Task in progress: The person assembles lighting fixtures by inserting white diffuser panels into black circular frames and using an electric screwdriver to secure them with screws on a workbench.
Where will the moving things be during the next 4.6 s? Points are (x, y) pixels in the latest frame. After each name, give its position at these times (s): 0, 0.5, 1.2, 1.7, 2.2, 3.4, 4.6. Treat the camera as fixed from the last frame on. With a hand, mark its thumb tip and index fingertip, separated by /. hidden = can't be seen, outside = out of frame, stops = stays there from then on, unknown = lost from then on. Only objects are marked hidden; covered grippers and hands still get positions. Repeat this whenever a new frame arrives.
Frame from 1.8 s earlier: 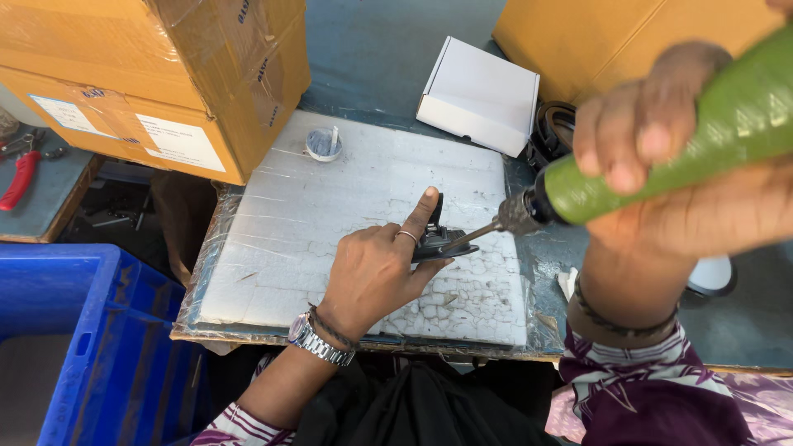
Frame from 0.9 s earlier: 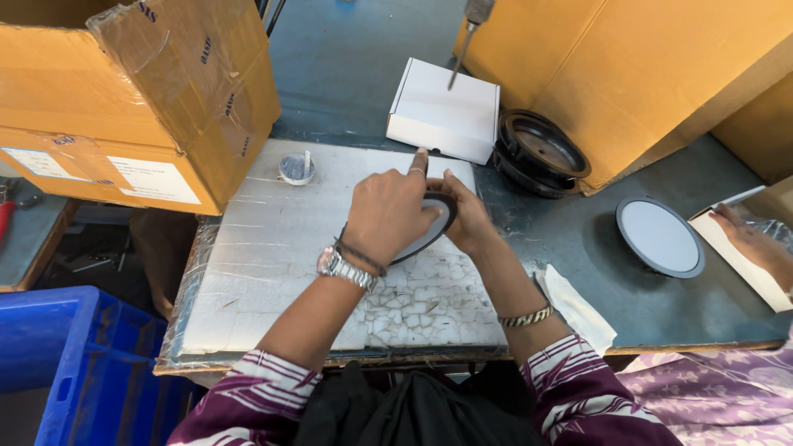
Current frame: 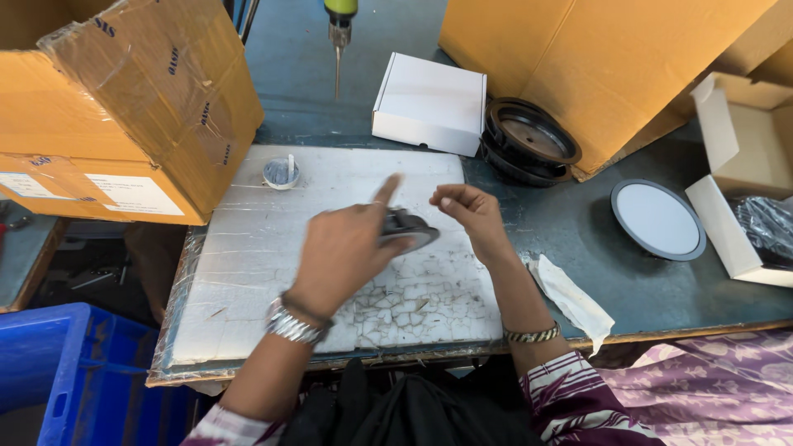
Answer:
green electric screwdriver: (341, 19) (341, 19) (341, 19) (341, 19) (360, 32) (499, 163) (403, 52)
round black light fixture: (399, 232) (350, 245) (353, 263) (361, 251) (359, 248) (369, 246) (356, 271)
left hand: (409, 246)/(397, 180) (328, 261)/(289, 216) (383, 290)/(372, 214) (377, 271)/(334, 201) (380, 268)/(338, 197) (384, 264)/(344, 195) (373, 306)/(342, 262)
right hand: (442, 204)/(436, 194) (374, 265)/(375, 221) (387, 227)/(388, 244) (404, 29)/(401, 28) outside (693, 178)/(525, 124) (440, 198)/(436, 192)

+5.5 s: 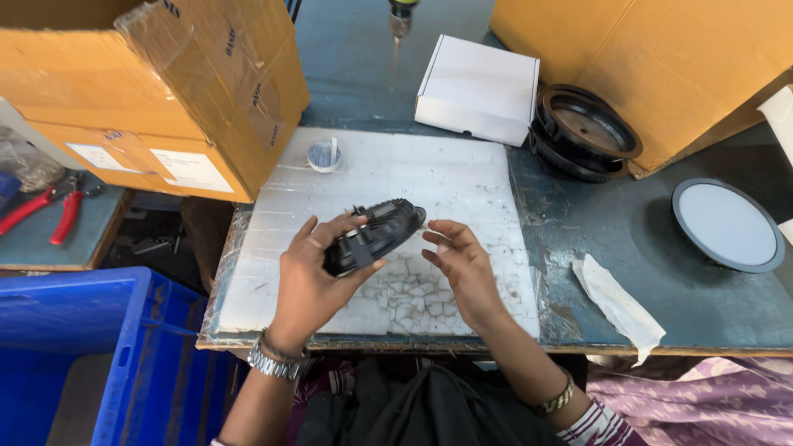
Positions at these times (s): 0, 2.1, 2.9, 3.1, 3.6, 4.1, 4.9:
round black light fixture: (374, 235) (355, 222) (631, 171) (621, 96) (594, 124) stops
round black light fixture: hidden (642, 230) (642, 230) (642, 230) (645, 222) (670, 222) (387, 254)
left hand: (380, 265)/(359, 226) (317, 228)/(303, 201) (333, 237)/(347, 226) (339, 238)/(353, 227) (340, 240)/(352, 229) (363, 253)/(371, 236) (406, 279)/(383, 224)
right hand: (441, 248)/(436, 225) outside (669, 150)/(656, 141) (663, 121)/(648, 117) (691, 225)/(719, 232) (754, 235)/(759, 242) (426, 265)/(425, 247)

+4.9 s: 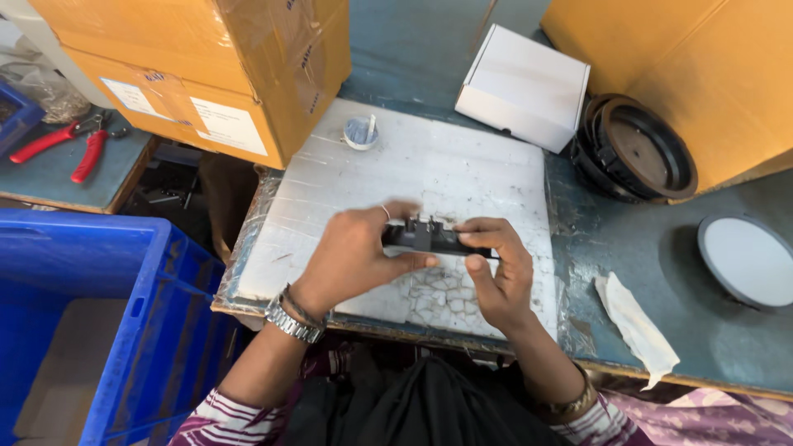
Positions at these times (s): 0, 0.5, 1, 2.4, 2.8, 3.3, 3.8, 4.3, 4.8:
green electric screwdriver: hidden hidden hidden (635, 228) (706, 83) (569, 14) stops
round black light fixture: (434, 238) (458, 253) (444, 244) (425, 224) (466, 229) (464, 236) (461, 240) (461, 237) (438, 241)
left hand: (435, 266)/(418, 206) (470, 289)/(466, 192) (474, 274)/(452, 184) (485, 264)/(467, 185) (488, 260)/(466, 182) (478, 274)/(481, 192) (477, 276)/(484, 197) (473, 268)/(477, 190) (431, 268)/(416, 207)
right hand: (461, 255)/(460, 235) (465, 192)/(469, 238) unknown

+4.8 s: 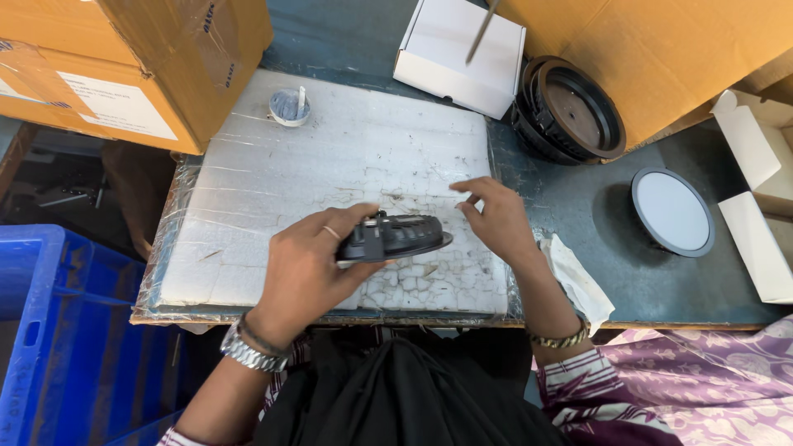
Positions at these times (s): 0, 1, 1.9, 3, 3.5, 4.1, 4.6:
green electric screwdriver: (481, 33) hidden hidden (625, 180) (623, 182) (621, 180) (609, 15)
round black light fixture: (390, 235) (391, 235) (412, 231) (411, 233) (408, 230) (410, 226) (413, 224)
left hand: (386, 262)/(367, 197) (403, 264)/(373, 174) (425, 260)/(401, 171) (427, 256)/(404, 175) (424, 256)/(403, 172) stops
right hand: (458, 204)/(454, 191) (396, 264)/(405, 224) unknown

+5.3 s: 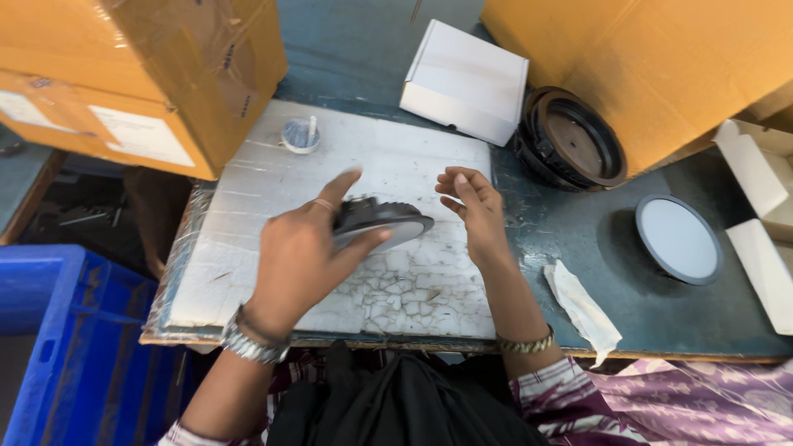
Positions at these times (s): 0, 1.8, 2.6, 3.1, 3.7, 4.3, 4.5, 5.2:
round black light fixture: (378, 225) (300, 232) (617, 100) (608, 124) (596, 118) stops
round black light fixture: (678, 238) (678, 238) (678, 238) (678, 238) (683, 226) (610, 247) (454, 258) (391, 300)
left hand: (386, 236)/(348, 169) (248, 245)/(242, 224) (295, 269)/(286, 244) (324, 276)/(315, 263) (328, 274)/(319, 264) (342, 260)/(333, 230) (419, 258)/(396, 201) (405, 326)/(391, 224)

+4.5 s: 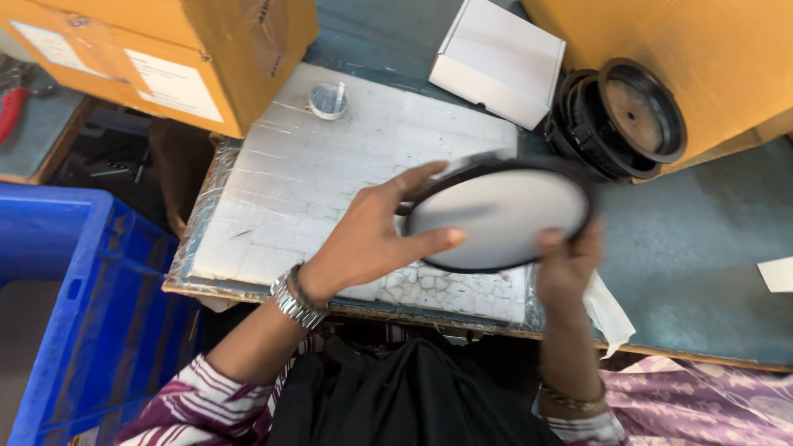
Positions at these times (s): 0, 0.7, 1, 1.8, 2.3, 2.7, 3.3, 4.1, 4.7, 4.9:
green electric screwdriver: (550, 9) (550, 9) (550, 9) (651, 113) (657, 217) (658, 218) (621, 192) (606, 11) hidden hidden
round black light fixture: (498, 217) (421, 266) (425, 261) (414, 235) (428, 244) (423, 240) (427, 238) (431, 257) (395, 159) (396, 199)
left hand: (445, 232)/(426, 176) (425, 299)/(422, 195) (433, 298)/(434, 204) (441, 272)/(432, 180) (450, 278)/(447, 190) (448, 276)/(445, 188) (445, 273)/(441, 185) (433, 288)/(418, 198) (360, 201)/(302, 134) (394, 225)/(391, 167)
right hand: (555, 230)/(570, 202) (433, 247)/(436, 255) (506, 81)/(510, 81) (696, 52)/(664, 78) (777, 193)/(755, 221) (764, 205)/(746, 228) outside/(752, 206) (520, 83)/(518, 99) (434, 193)/(457, 132) (401, 224)/(406, 175)

